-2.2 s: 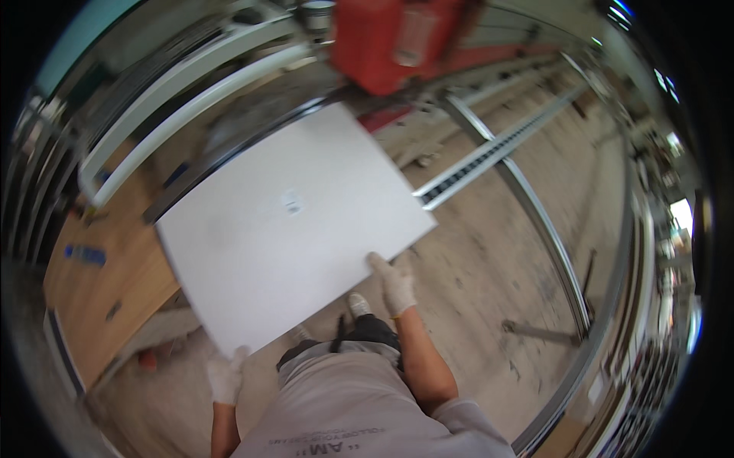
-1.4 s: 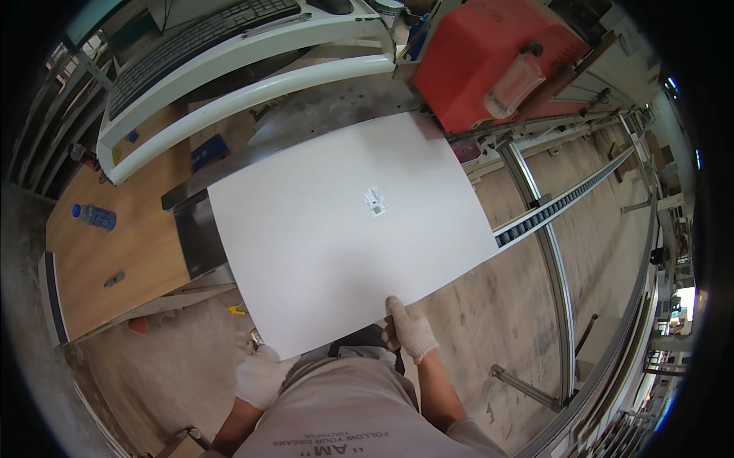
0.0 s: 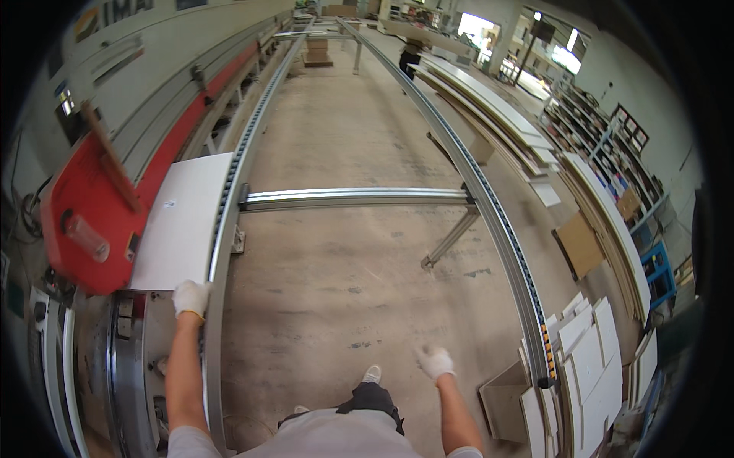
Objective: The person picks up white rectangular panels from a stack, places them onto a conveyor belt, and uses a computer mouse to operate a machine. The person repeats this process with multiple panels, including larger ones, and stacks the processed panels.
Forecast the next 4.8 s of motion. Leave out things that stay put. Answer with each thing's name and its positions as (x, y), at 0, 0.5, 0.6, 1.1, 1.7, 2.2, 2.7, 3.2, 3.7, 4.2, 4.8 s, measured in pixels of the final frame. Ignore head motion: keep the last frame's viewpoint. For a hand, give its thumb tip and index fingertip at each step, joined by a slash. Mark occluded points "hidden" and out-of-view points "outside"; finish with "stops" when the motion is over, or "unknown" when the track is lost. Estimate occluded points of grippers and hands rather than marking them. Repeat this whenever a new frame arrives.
small white panel: (183, 220) (275, 56) stops
large white panel: hidden hidden (399, 32) (399, 32) (399, 32) (399, 32) (399, 32) (406, 67) (410, 74) (410, 67) (408, 94)
left hand: (210, 284)/(197, 293) (284, 211)/(271, 217) (307, 188)/(292, 194) (361, 97)/(351, 106) (372, 75)/(367, 83) (382, 65)/(380, 74) (384, 62)/(385, 73) (394, 72)/(387, 78) (387, 87)/(383, 94) (373, 105)/(367, 114) (337, 158)/(331, 173)
right hand: (414, 351)/(421, 353) (477, 276)/(480, 280) (475, 234)/(477, 237) (453, 108)/(455, 114) (438, 81)/(439, 87) (430, 79)/(430, 84) (437, 82)/(441, 86) (452, 83)/(459, 86) (451, 94)/(456, 101) (457, 97)/(459, 107) (483, 141)/(485, 152)

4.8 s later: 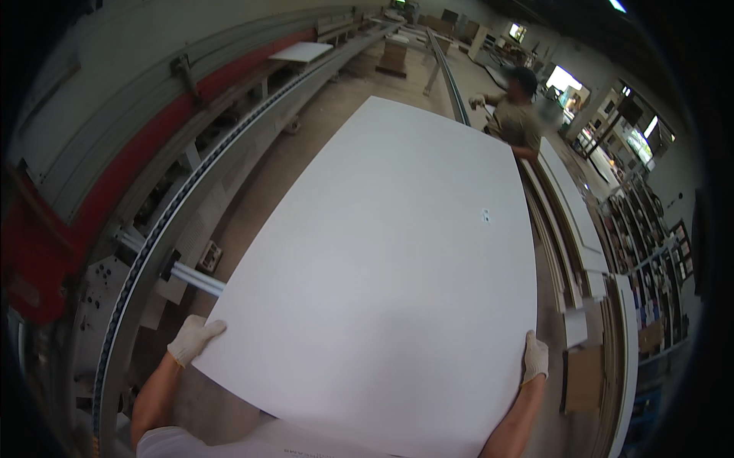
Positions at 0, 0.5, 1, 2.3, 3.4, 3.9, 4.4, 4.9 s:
large white panel: (396, 258) outside outside outside hidden hidden hidden hidden
left hand: (224, 325)/(217, 339) (167, 410)/(166, 413) (138, 429)/(135, 423) (123, 384)/(116, 360) outside unknown
right hand: (532, 330)/(523, 345) outside outside outside outside unknown

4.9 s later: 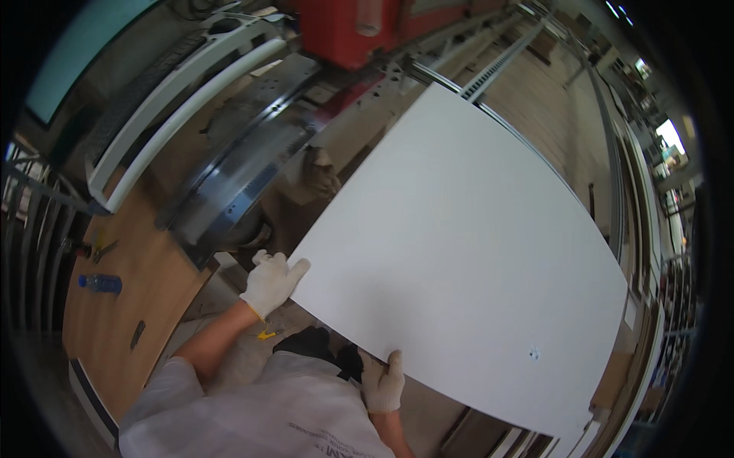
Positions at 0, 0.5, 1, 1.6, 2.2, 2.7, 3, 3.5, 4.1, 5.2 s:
large white panel: (464, 252) (436, 250) (414, 136) (405, 106) (402, 107) (400, 107) (402, 107) (400, 108) (402, 107) (476, 259)
left hand: (305, 273)/(290, 264) (288, 276)/(265, 271) (257, 252)/(247, 249) (248, 231)/(238, 231) (251, 225)/(239, 226) (252, 224)/(240, 225) (254, 224)/(241, 225) (254, 225)/(242, 226) (255, 228)/(242, 229) (298, 270)/(295, 261)
right hand: (394, 351)/(385, 337) (275, 255)/(278, 242) (196, 23)/(196, 10) (198, 23)/(194, 17) (198, 23)/(197, 17) (199, 22)/(197, 17) (199, 22)/(198, 16) (199, 22)/(198, 16) (198, 23)/(197, 17) (445, 227)/(466, 204)

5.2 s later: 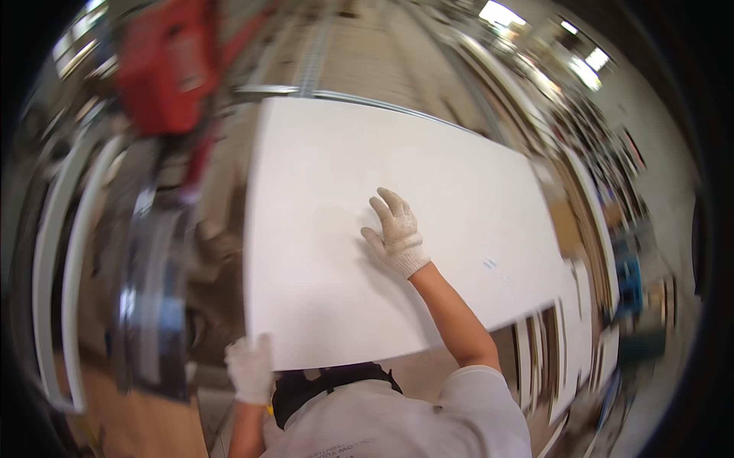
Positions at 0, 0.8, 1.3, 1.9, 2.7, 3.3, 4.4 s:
large white panel: (401, 235) (450, 243) (486, 239) (496, 323) (461, 358) (477, 361) (424, 354)
left hand: (266, 350)/(256, 343) (445, 339)/(437, 343) (461, 328)/(452, 328) (437, 432)/(423, 423) outside/(389, 451) (396, 454)/(386, 448) (341, 452)/(337, 454)
right hand: (365, 231)/(373, 201) (553, 251)/(556, 255) (547, 239)/(544, 244) (562, 288)/(555, 289) (541, 314)/(532, 317) (539, 379)/(532, 375) (520, 381)/(518, 372)

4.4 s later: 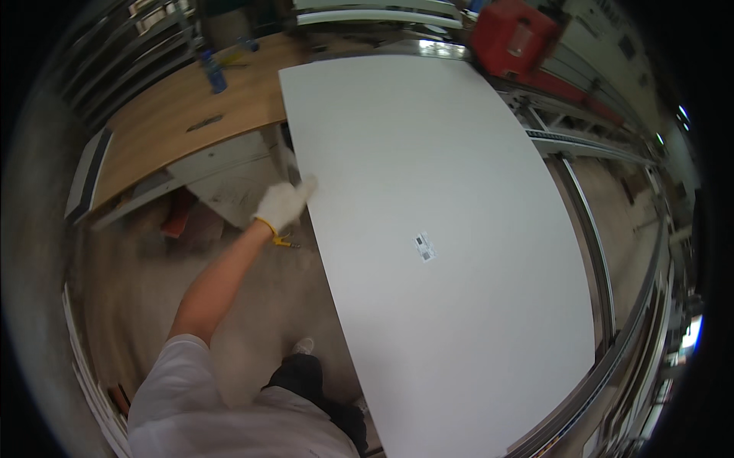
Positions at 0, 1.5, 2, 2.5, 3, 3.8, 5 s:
large white panel: (447, 218) (408, 154) (411, 154) (437, 150) (418, 151) (450, 155) (519, 131)
left hand: (309, 176)/(289, 206) (285, 94)/(278, 116) (290, 95)/(279, 116) (310, 90)/(300, 110) (306, 92)/(299, 111) (335, 84)/(324, 104) (444, 75)/(438, 90)
right hand: outside (460, 455)/(460, 453) (452, 447)/(450, 445) (461, 441)/(458, 439) (465, 429)/(463, 423) (494, 411)/(493, 404) (563, 281)/(559, 277)

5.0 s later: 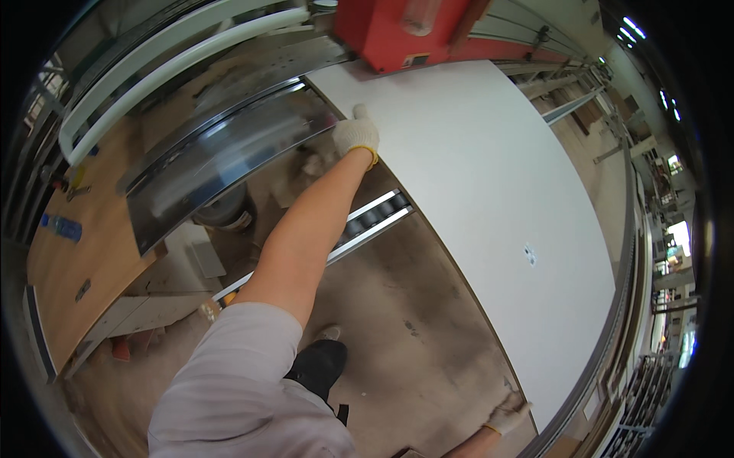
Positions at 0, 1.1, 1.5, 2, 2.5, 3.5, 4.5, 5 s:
large white panel: (499, 189) (672, 228) stops
left hand: (358, 104)/(352, 130) (361, 254)/(333, 256) (366, 250)/(335, 255) (368, 249)/(335, 255) (435, 318)/(406, 320) (430, 392)/(419, 393) (133, 184)/(134, 202) (132, 185)/(132, 198)
right hand: (530, 402)/(527, 391) (448, 418)/(450, 415) (438, 429)/(439, 426) (434, 430)/(434, 428) (438, 421)/(435, 419) (435, 346)/(424, 339) outside outside

